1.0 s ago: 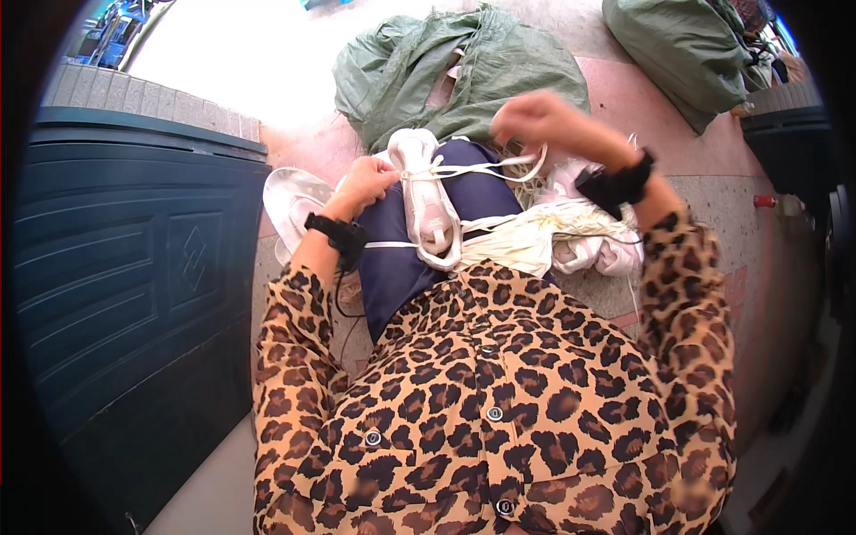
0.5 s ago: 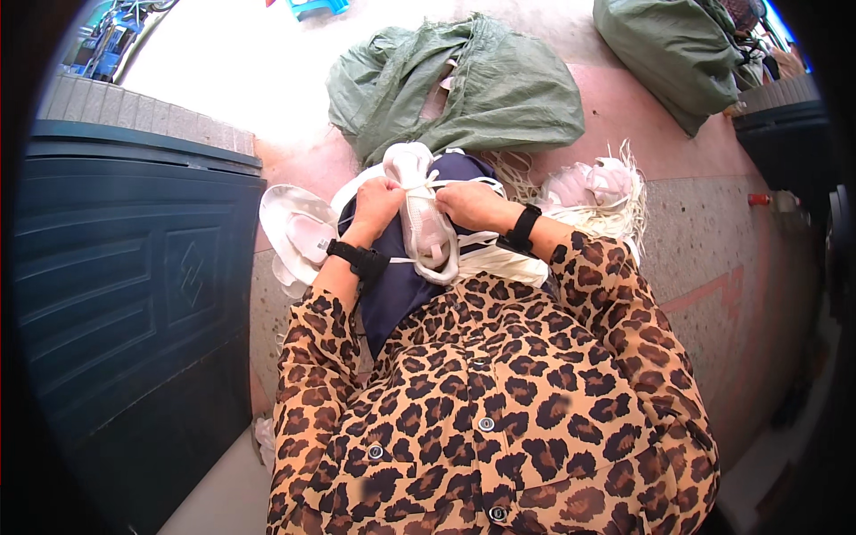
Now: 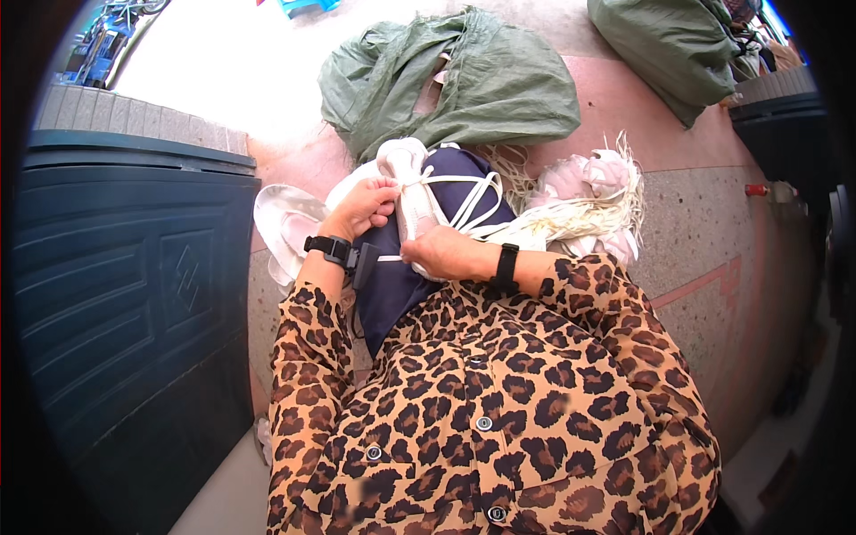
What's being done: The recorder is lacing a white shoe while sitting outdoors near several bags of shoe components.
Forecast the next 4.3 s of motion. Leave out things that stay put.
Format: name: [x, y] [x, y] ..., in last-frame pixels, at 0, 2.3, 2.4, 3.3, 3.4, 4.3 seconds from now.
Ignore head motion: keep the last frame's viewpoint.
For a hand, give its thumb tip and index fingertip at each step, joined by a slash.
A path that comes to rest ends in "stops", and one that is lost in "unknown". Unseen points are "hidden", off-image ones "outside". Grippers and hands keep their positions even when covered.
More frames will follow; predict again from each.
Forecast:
white shoelace: [439, 181] [407, 185] [403, 181] [405, 184] stops
left hand: [399, 191]/[400, 190] [183, 255]/[191, 255] [211, 249]/[219, 244] [383, 202]/[381, 204] [384, 203]/[383, 205] [398, 202]/[391, 196]
right hand: [418, 262]/[412, 259] [591, 97]/[585, 92] [559, 115]/[555, 113] [432, 185]/[433, 185] [431, 186]/[433, 185] [441, 194]/[444, 193]

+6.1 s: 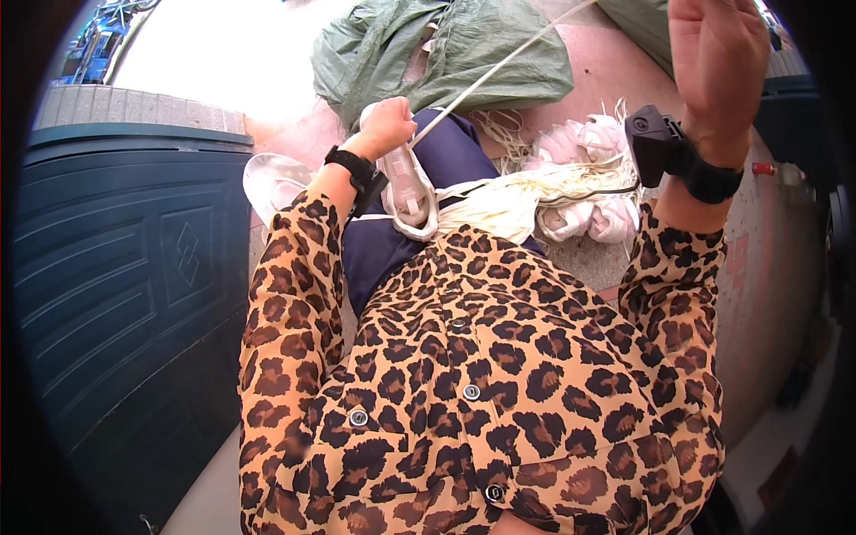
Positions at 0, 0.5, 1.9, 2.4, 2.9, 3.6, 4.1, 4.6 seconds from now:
white shoelace: [447, 111] [427, 157] [431, 119] [411, 142] [403, 155] stops
left hand: [407, 125]/[402, 123] [372, 147]/[376, 138] [382, 147]/[378, 143] [210, 141]/[211, 156] [317, 176]/[325, 182] [376, 173]/[373, 178] [389, 164]/[383, 167] [391, 181]/[384, 180]

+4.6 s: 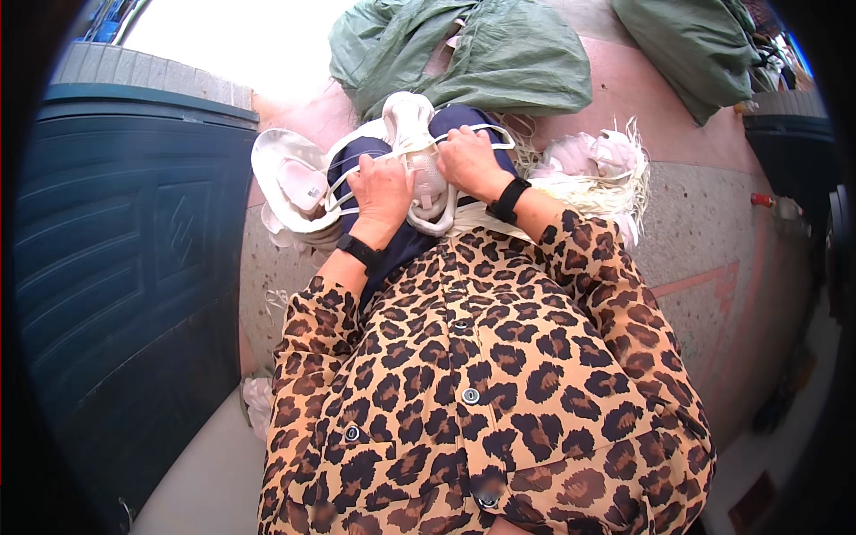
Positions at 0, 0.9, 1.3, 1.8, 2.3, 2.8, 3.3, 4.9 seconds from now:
left hand: [401, 173]/[393, 171] [389, 118]/[394, 113] [410, 159]/[405, 157] [417, 166]/[414, 165] [424, 161]/[422, 162] [412, 156]/[404, 145] [413, 159]/[411, 138] [391, 167]/[395, 150]
right hand: [441, 161]/[448, 156] [439, 155]/[443, 155] [434, 234]/[435, 228] [441, 160]/[436, 156] [447, 164]/[442, 162] [436, 154]/[436, 156] [432, 154]/[440, 156] [416, 157]/[410, 148]

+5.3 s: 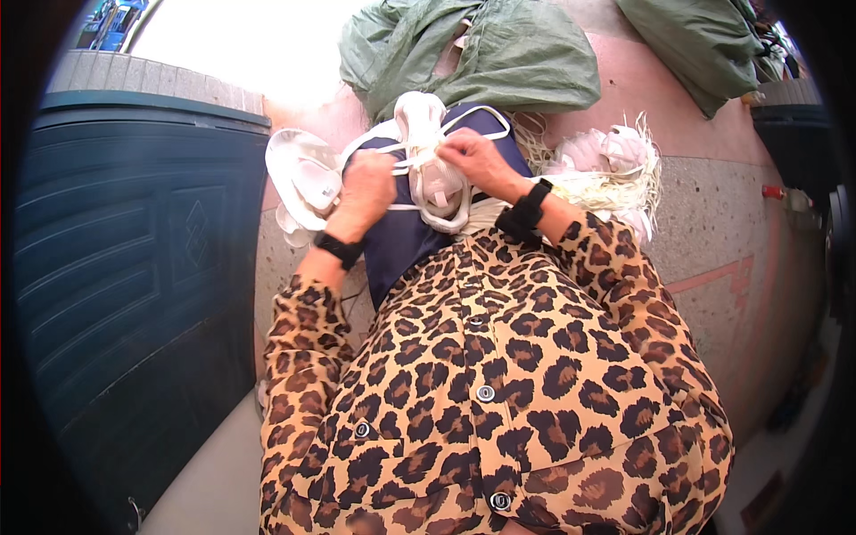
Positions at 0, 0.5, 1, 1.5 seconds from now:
white shoelace: [421, 155] [418, 152] [416, 155] [404, 158]
left hand: [383, 171]/[385, 163] [331, 177]/[332, 170] [333, 178]/[332, 167] [196, 244]/[192, 231]
right hand: [443, 152]/[444, 151] [526, 115]/[525, 115] [464, 114]/[463, 114] [455, 149]/[449, 143]

